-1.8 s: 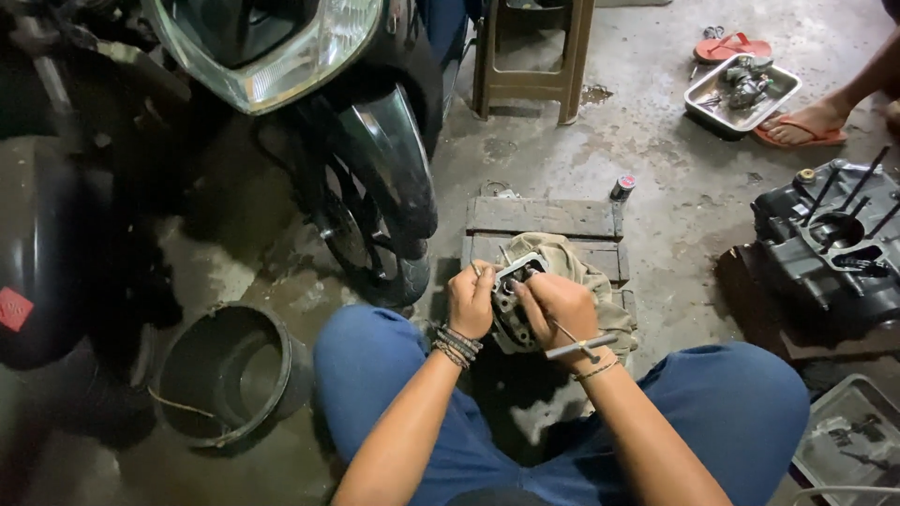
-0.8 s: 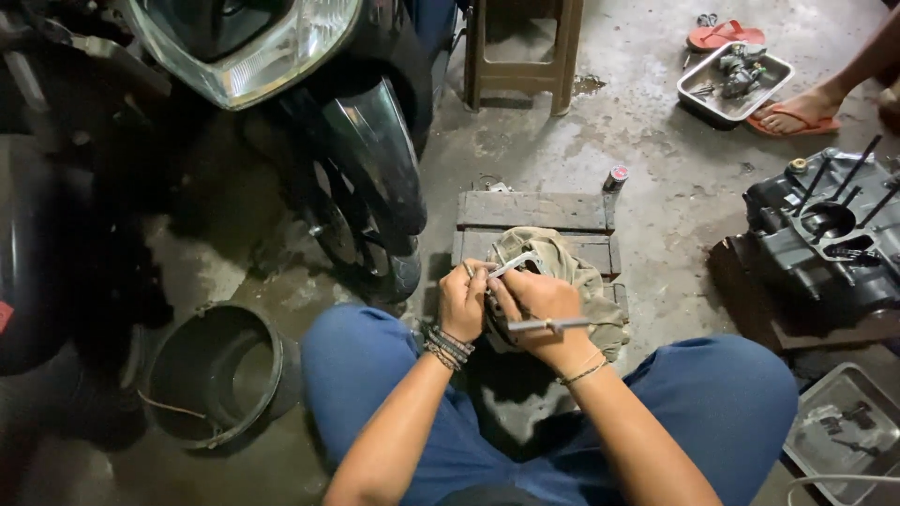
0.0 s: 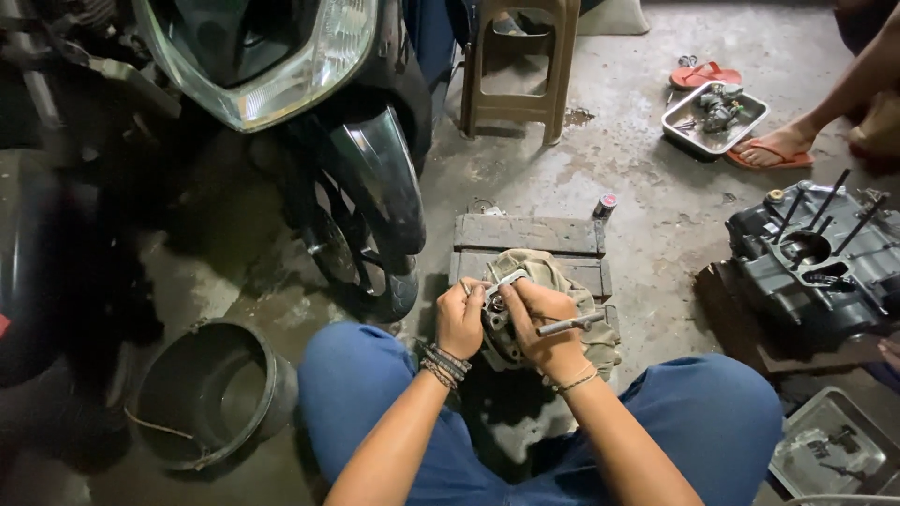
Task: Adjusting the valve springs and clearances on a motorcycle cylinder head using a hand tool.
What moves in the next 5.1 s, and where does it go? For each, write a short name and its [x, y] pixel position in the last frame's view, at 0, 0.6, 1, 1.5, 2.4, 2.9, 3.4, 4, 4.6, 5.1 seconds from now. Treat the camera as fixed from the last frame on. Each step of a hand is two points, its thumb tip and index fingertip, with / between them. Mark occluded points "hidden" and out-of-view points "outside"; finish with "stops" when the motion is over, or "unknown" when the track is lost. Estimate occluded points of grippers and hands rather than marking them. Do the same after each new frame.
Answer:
metal T-handle wrench: [565, 322] [570, 321] [574, 324] [559, 342] [574, 327] [577, 325] [574, 326] [568, 341] [580, 316] [579, 314]

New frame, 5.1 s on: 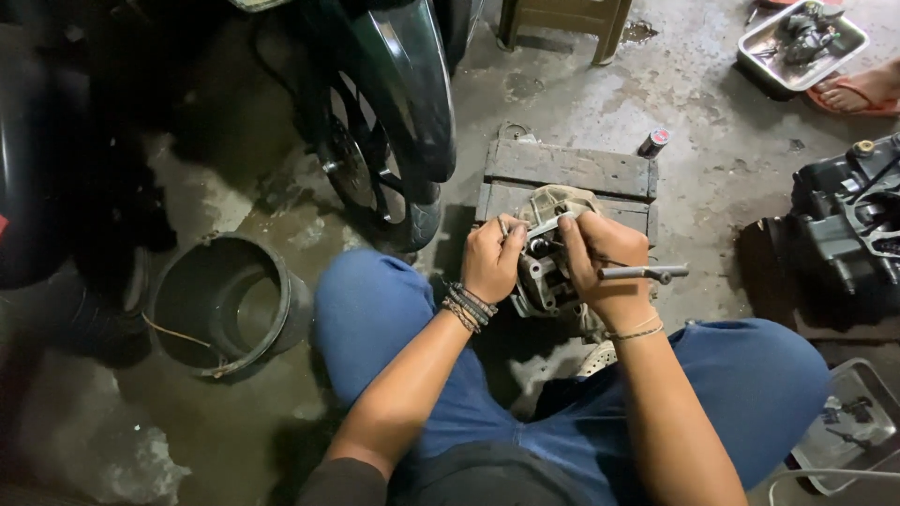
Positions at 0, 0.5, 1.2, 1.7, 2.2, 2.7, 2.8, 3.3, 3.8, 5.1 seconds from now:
metal T-handle wrench: [634, 268] [629, 278] [631, 277] [637, 279] [632, 272] [629, 277] [631, 279] [628, 274] [633, 270] [626, 291]
right hand: [567, 213]/[581, 253] [563, 218]/[579, 256] [558, 221]/[580, 255] [563, 223]/[579, 254] [565, 219]/[586, 256] [559, 217]/[575, 251] [548, 223]/[567, 260] [561, 216]/[575, 250] [569, 213]/[585, 255] [571, 219]/[587, 256]

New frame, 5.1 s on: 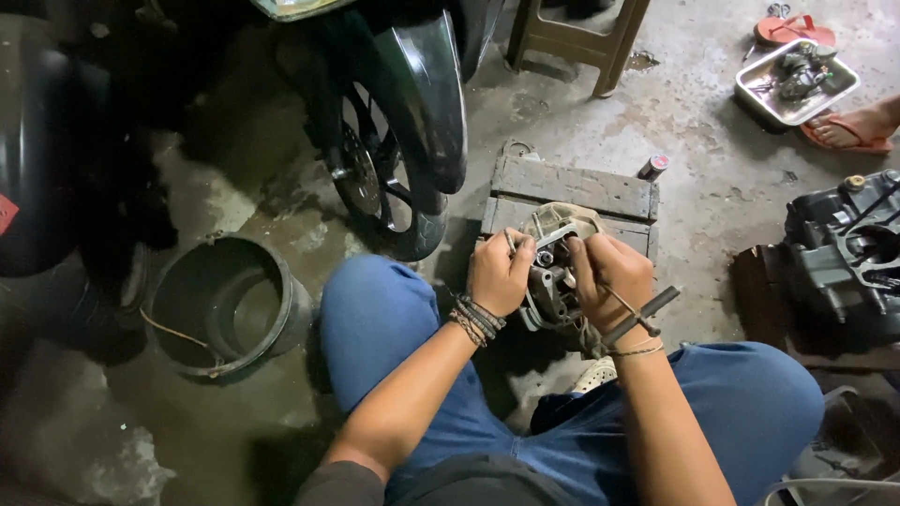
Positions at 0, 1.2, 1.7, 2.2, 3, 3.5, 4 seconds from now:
metal T-handle wrench: [627, 306] [646, 294] [650, 289] [644, 297] [636, 295] [617, 305] [611, 314]
right hand: [576, 235]/[590, 271] [587, 234]/[595, 278] [587, 233]/[597, 274] [572, 237]/[588, 270] [571, 233]/[587, 272] [548, 253]/[574, 284] [542, 261]/[565, 283]

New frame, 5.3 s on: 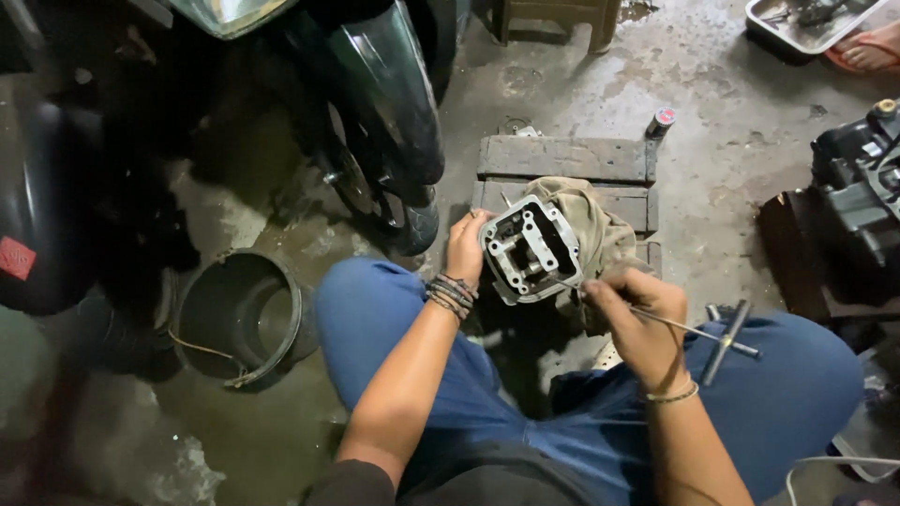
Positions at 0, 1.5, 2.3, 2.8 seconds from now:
silver motorcycle cylinder head: [530, 249] [527, 253] [522, 231] [571, 196]
metal T-handle wrench: [682, 326] [644, 336] [685, 339] [695, 239]
left hand: [481, 213]/[496, 218] [482, 217]/[492, 223] [491, 204]/[507, 214] [599, 266]/[595, 234]
right hand: [589, 283]/[592, 295] [588, 314]/[570, 313] [633, 286]/[624, 279] [644, 185]/[623, 202]

